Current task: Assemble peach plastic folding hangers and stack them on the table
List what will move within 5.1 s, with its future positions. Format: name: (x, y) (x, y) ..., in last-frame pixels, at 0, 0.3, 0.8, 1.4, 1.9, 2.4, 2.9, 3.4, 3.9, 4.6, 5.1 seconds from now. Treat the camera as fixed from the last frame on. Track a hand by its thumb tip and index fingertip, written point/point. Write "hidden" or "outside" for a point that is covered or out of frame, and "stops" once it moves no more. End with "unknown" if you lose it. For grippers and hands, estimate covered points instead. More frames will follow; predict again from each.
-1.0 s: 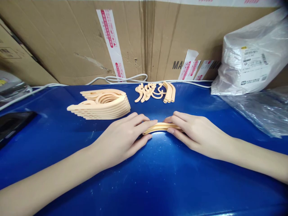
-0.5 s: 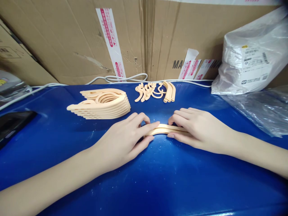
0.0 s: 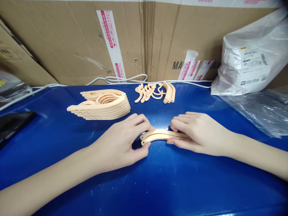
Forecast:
peach hanger hook: (157, 92) (157, 92) (157, 92) (153, 87) (151, 80) (145, 109) (137, 122) (140, 125) stops
left hand: (147, 141)/(155, 134) (150, 143)/(155, 135) (155, 138)/(150, 136) (150, 139)/(144, 139) (150, 140)/(143, 139) (138, 125)/(134, 130) (133, 125)/(129, 131) (133, 122)/(128, 131) (134, 124)/(130, 132) stops
right hand: (168, 141)/(179, 136) (168, 144)/(180, 139) (161, 92)/(162, 88) (155, 90)/(154, 91) (157, 81)/(156, 80) (146, 113)/(148, 111) (139, 125)/(141, 125) (141, 111)/(145, 112) (161, 88)/(172, 83) (173, 86)/(177, 78) (161, 85)/(175, 78)

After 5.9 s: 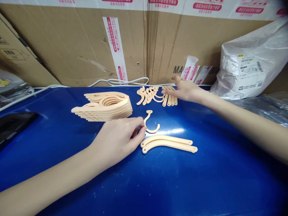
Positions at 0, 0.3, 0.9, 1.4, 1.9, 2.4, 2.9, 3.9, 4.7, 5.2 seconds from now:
small peach hanger clip: hidden hidden hidden hidden hidden hidden hidden hidden (162, 86) (186, 110)
bunch of peach hanger arms: (170, 97) (170, 97) (175, 97) (174, 97) (175, 97) (180, 94) stops
left hand: (143, 129)/(138, 135) (143, 129)/(139, 134) (143, 126)/(144, 125) (144, 128)/(145, 127) (145, 127)/(150, 124) (145, 128)/(149, 130) (150, 122)/(150, 121) (161, 98)/(157, 100) (156, 86)/(152, 91) (172, 103)/(162, 102)
right hand: (162, 91)/(172, 79) (162, 95)/(170, 81) (169, 93)/(176, 80) (169, 92)/(175, 81) (167, 85)/(169, 76) (153, 102)/(147, 100) (171, 106)/(166, 102) (200, 118)/(190, 115) (197, 117)/(188, 114) (194, 117)/(189, 104)

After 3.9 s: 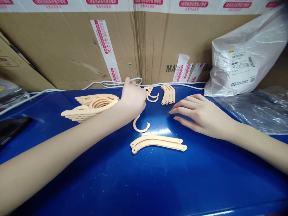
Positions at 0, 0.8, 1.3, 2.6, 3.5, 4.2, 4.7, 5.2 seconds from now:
small peach hanger clip: hidden (142, 88) (162, 110) (162, 117) stops
left hand: (143, 99)/(140, 101) (135, 88)/(132, 92) (147, 105)/(141, 104) (134, 101)/(132, 102) (139, 104)/(134, 103) (136, 96)/(130, 94) (123, 85)/(119, 88) (124, 96)/(123, 98)
right hand: (176, 118)/(170, 115) (174, 117)/(168, 114) (171, 117)/(168, 105) (170, 117)/(168, 111) (167, 118)/(167, 113) (168, 118)/(168, 114) (169, 117)/(169, 113) (171, 116)/(170, 113)

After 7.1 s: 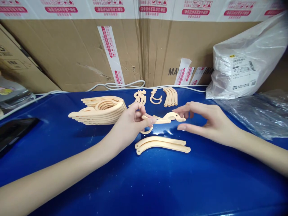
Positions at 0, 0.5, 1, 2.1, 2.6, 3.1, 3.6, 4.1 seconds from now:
left hand: (156, 119)/(144, 115) (161, 119)/(163, 119) (155, 119)/(158, 120) (153, 119)/(156, 120) (149, 125)/(151, 124) (139, 132)/(140, 132) (134, 129)/(139, 131) (131, 128)/(139, 128)
right hand: (178, 123)/(173, 115) (179, 116)/(177, 114) (178, 118)/(182, 120) (176, 119)/(174, 112) (178, 118)/(176, 113) (185, 114)/(179, 113) (179, 120)/(175, 120) (179, 121)/(174, 120)

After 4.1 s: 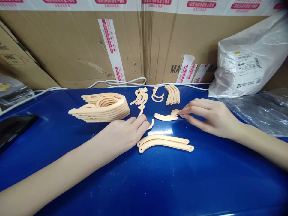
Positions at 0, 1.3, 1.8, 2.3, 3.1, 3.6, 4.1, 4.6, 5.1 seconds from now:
peach curved hanger arm: (166, 143) (166, 143) (166, 143) (166, 143) (166, 143) (168, 143) (173, 147) (140, 150) (148, 128)
peach hanger hook: (148, 125) (178, 149) (169, 145) (164, 126) (178, 112) (180, 111) stops
left hand: (135, 125)/(143, 125) (175, 162)/(177, 161) (167, 161)/(170, 159) (151, 147)/(160, 138) (151, 143)/(143, 148) (151, 146)/(145, 147) (153, 135)/(150, 135) (148, 117)/(148, 132) (147, 127)/(140, 138)
right hand: (186, 117)/(181, 117) (178, 130)/(171, 130) (180, 127)/(174, 130) (176, 130)/(173, 132) (178, 125)/(182, 130) (178, 126)/(180, 129) (177, 125)/(179, 128) (177, 127)/(179, 130) (178, 127)/(181, 132)

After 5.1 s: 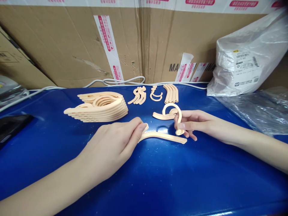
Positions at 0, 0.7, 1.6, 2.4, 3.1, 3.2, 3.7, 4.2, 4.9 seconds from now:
peach curved hanger arm: (145, 127) (147, 122) (148, 128) (151, 129) (151, 128) (152, 129) (152, 130) (152, 132) (152, 133)
peach hanger hook: (178, 111) (174, 100) (170, 104) (170, 106) (172, 106) stops
left hand: (144, 126)/(136, 138) (145, 127)/(153, 115) (150, 133)/(148, 135) (152, 132)/(153, 130) (152, 133)/(151, 129) (152, 133)/(151, 130) (149, 132)/(151, 129) stops
right hand: (175, 127)/(179, 131) (167, 115)/(168, 116) (165, 115)/(167, 107) (165, 119)/(167, 113) (165, 117)/(170, 116) (165, 118)/(172, 116) (164, 119)/(165, 106) (164, 121)/(163, 99) (164, 121)/(163, 101)

